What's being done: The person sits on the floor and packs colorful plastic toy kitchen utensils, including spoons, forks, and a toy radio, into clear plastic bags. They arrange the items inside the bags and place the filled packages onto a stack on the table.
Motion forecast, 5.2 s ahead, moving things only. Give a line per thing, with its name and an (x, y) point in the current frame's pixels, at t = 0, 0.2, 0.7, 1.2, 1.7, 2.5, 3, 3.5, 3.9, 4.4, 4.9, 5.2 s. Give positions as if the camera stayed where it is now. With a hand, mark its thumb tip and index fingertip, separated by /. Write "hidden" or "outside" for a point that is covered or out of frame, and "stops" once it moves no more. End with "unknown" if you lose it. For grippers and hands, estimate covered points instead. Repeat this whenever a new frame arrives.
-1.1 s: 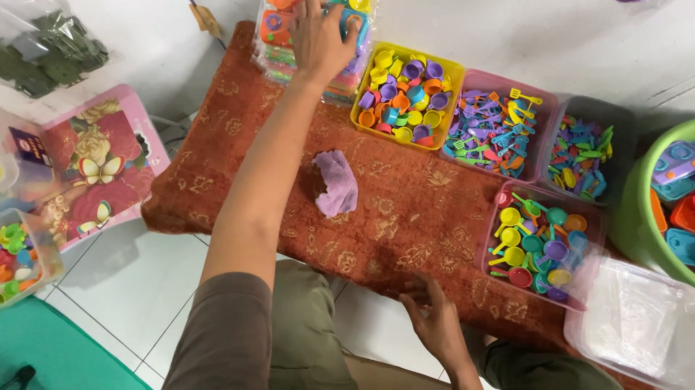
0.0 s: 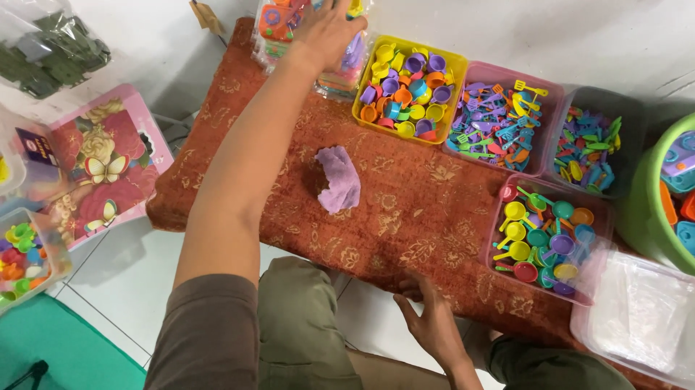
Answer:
bagged blue toy stove set: (347, 13) (353, 17) (344, 47) (350, 31) (348, 29) (320, 41) (304, 134) (310, 123) stops
bagged orange toy stove set: (278, 18) (278, 18) (278, 18) (278, 18) (278, 18) (272, 61) (275, 115) (272, 114) (283, 106) (264, 102) (258, 103) (264, 104)
left hand: (329, 56)/(357, 26) (337, 67)/(377, 12) (331, 81)/(365, 1) (329, 51)/(363, 17) (322, 53)/(362, 4) (321, 63)/(331, 40) (305, 154)/(321, 136) (281, 151)/(283, 129) (273, 117)/(284, 101) (255, 70)/(263, 69) (254, 85)/(254, 74) (250, 70)/(258, 79)

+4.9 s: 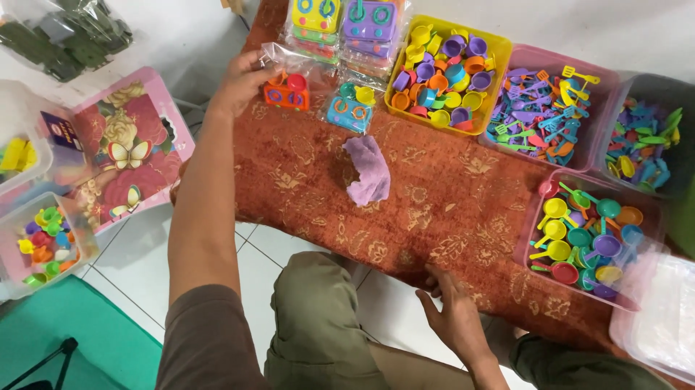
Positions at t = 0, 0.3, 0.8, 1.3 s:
bagged orange toy stove set: (287, 89) (293, 90) (342, 106) (352, 102)
left hand: (283, 69)/(282, 57) (280, 53)/(287, 62) (339, 79)/(329, 74) (338, 65)/(323, 65)

